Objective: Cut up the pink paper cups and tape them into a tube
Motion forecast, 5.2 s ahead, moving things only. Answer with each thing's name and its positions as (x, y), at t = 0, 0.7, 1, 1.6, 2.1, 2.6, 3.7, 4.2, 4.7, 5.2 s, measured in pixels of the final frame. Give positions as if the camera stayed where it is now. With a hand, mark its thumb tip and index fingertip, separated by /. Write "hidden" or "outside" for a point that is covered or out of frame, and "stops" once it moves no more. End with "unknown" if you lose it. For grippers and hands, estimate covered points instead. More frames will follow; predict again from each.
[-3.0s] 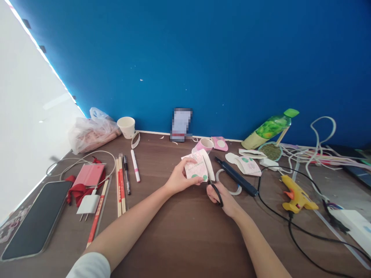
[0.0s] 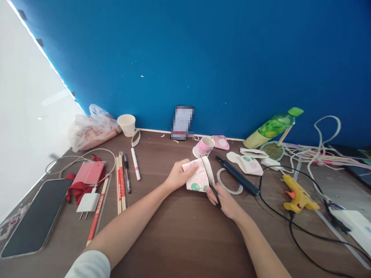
black-handled scissors: (211, 186) (212, 187) (212, 187) (213, 187) (213, 187) (213, 187) (238, 179) (283, 163) (244, 166) (208, 169)
pale pink paper cup with green spots: (197, 176) (198, 179) (197, 179) (199, 184) (199, 188) (198, 187) (204, 172) (256, 161) (252, 159) (252, 159)
white paper cup rim strip: hidden hidden hidden hidden hidden hidden (210, 171) (210, 171) (210, 171) (194, 165)
left hand: (200, 166)/(187, 172) (202, 169)/(189, 174) (202, 169)/(189, 174) (204, 173)/(193, 177) (206, 176)/(196, 180) (205, 177)/(197, 180) (200, 165)/(203, 171) (200, 164)/(201, 165) (190, 158)/(191, 164) (191, 160)/(186, 152)
right hand: (202, 186)/(216, 201) (205, 186)/(217, 203) (207, 187)/(218, 203) (210, 189)/(219, 204) (212, 190)/(220, 205) (210, 191)/(222, 205) (213, 178)/(216, 178) (265, 160)/(267, 167) unknown

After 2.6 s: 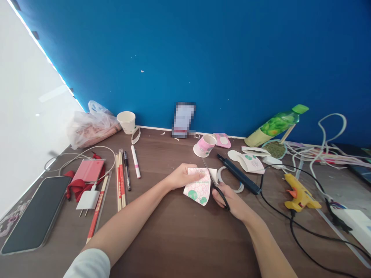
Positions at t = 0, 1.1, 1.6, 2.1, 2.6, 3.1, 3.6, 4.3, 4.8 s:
black-handled scissors: (214, 185) (239, 178) (286, 161) (246, 164) (209, 167) (219, 146) (225, 152) (249, 175) (222, 166)
pale pink paper cup with green spots: (198, 185) (205, 170) (258, 159) (254, 157) stops
white paper cup rim strip: hidden (211, 170) (211, 170) (211, 170) (195, 163) (163, 145) (168, 146) (145, 130) (148, 127)
bright pink paper cup: (205, 145) (205, 145) (205, 145) (205, 145) (205, 145) (205, 145) (204, 147) (215, 167) (196, 167)
left hand: (206, 175)/(197, 179) (201, 163)/(204, 169) (201, 162)/(202, 163) (191, 156)/(192, 162) (192, 158)/(187, 150) (177, 157)/(174, 140) (181, 162)/(185, 152) (163, 141)/(165, 137) (199, 167)/(194, 155)
right hand: (211, 189)/(223, 203) (214, 176)/(217, 176) (268, 158)/(270, 166) unknown

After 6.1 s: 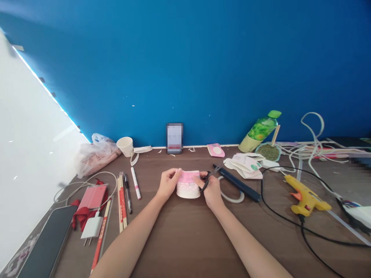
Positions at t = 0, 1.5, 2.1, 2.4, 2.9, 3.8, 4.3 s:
bright pink paper cup: (188, 184) (188, 168) (184, 170) (185, 169) (184, 179) (189, 183) (188, 183)
left hand: (182, 169)/(184, 174) (189, 180)/(182, 169) (191, 181)/(184, 168) (190, 180)/(186, 168) (182, 172)/(182, 166) (183, 172)/(185, 172) (183, 172)/(184, 172)
right hand: (192, 178)/(195, 176) (199, 173)/(201, 170) (195, 176)/(198, 171) (196, 176)/(198, 173) (195, 177)/(197, 175) (198, 173)/(201, 170) (200, 173)/(199, 171)

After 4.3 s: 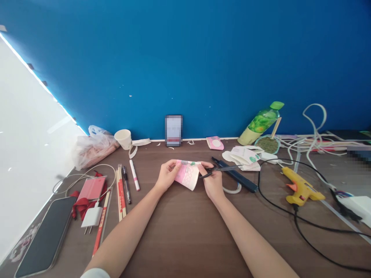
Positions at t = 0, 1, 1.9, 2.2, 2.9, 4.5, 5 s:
bright pink paper cup: (187, 175) (188, 175) (188, 178) (188, 178) (188, 171) (186, 164) (186, 163)
left hand: (181, 163)/(183, 164) (182, 164)/(183, 166) (183, 165)/(180, 172) (183, 165)/(181, 171) (184, 166)/(183, 165) stops

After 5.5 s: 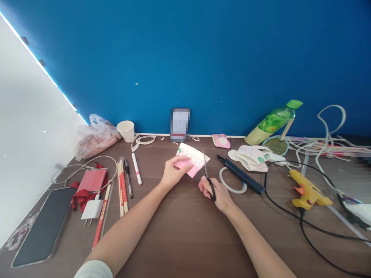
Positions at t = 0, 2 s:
black-handled scissors: (208, 179) (215, 183)
right hand: (200, 175)/(203, 192) (207, 185)/(225, 201)

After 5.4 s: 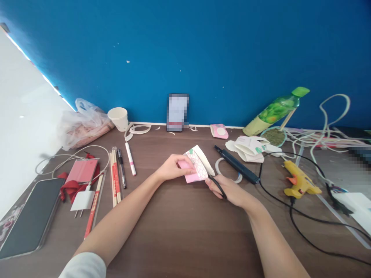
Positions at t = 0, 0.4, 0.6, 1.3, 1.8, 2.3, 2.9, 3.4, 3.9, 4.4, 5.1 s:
left hand: (196, 173)/(192, 169) (197, 174)/(193, 171) (196, 173)/(193, 171) (194, 164)/(195, 161) (190, 153)/(188, 159) (191, 154)/(188, 161) (191, 155)/(189, 162) (191, 155)/(189, 162) (192, 156)/(188, 163) (192, 157)/(188, 163) (194, 158)/(191, 165)
right hand: (203, 180)/(220, 194) (205, 179)/(217, 192) (202, 180)/(218, 192) (201, 178)/(213, 189) (200, 176)/(212, 189) (203, 177)/(211, 191) (202, 176)/(206, 188) (202, 175)/(206, 188) (202, 177)/(208, 190) (201, 177)/(211, 190) (204, 180)/(216, 190)

